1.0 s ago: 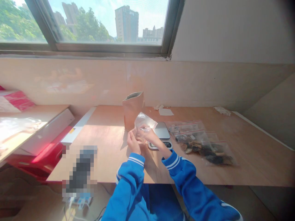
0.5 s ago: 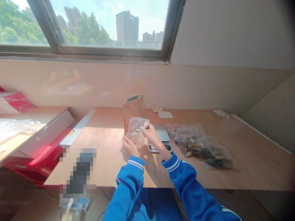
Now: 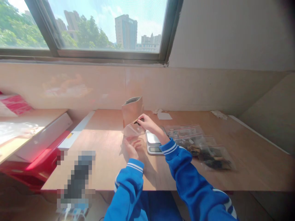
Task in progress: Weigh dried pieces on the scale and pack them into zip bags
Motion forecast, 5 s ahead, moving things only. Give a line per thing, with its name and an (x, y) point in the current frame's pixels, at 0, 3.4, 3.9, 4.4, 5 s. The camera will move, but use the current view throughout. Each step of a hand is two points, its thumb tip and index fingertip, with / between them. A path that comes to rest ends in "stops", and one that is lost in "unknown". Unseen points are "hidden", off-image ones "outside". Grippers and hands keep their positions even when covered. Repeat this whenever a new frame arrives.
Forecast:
clear zip bag: (132, 135) (133, 138) (136, 140) (140, 142) (156, 160)
right hand: (138, 120)/(139, 120) (137, 142)/(140, 143) (137, 100)/(133, 101) (136, 129)/(138, 124) (161, 143)/(153, 145)

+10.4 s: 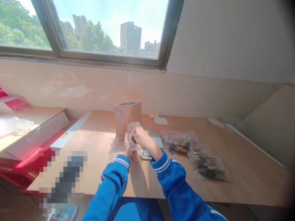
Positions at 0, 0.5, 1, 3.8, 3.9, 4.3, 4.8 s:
dark dried pieces: hidden hidden hidden hidden hidden (134, 138) (135, 107)
right hand: (135, 135)/(133, 138) (128, 138)/(132, 140) (131, 137)/(129, 135) unknown

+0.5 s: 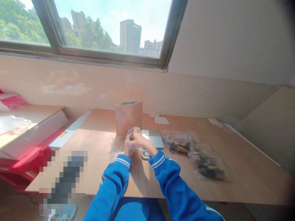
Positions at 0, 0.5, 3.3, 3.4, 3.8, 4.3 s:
dark dried pieces: hidden hidden hidden hidden (135, 137) (137, 106)
right hand: (128, 137)/(133, 140) (132, 137)/(130, 134) unknown

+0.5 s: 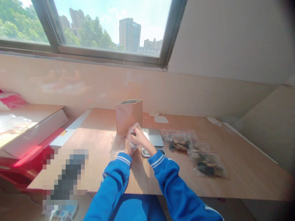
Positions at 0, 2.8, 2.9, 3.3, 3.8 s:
dark dried pieces: hidden hidden hidden (135, 136) (137, 105)

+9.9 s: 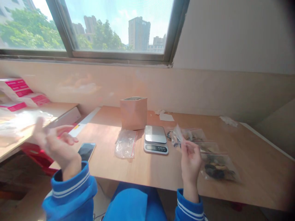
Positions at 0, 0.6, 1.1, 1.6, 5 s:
clear zip bag: (179, 139) (143, 143) (148, 149) (148, 148) hidden
left hand: (75, 128)/(79, 122) (143, 142)/(141, 148) (147, 146)/(145, 154) (145, 144)/(150, 149) unknown
right hand: (183, 145)/(183, 145) (152, 156)/(146, 164) (150, 147)/(147, 148) (148, 148)/(146, 153) (140, 111)/(141, 112)

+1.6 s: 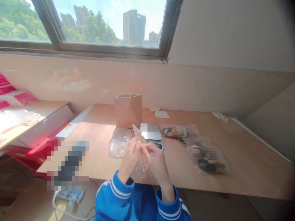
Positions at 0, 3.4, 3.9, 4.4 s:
clear zip bag: (141, 145) hidden (124, 128) hidden
dark dried pieces: hidden (133, 115) (123, 93) (124, 96)
right hand: (141, 145)/(139, 150) (134, 107)/(135, 108) (124, 88)/(121, 90) (125, 91)/(122, 93)

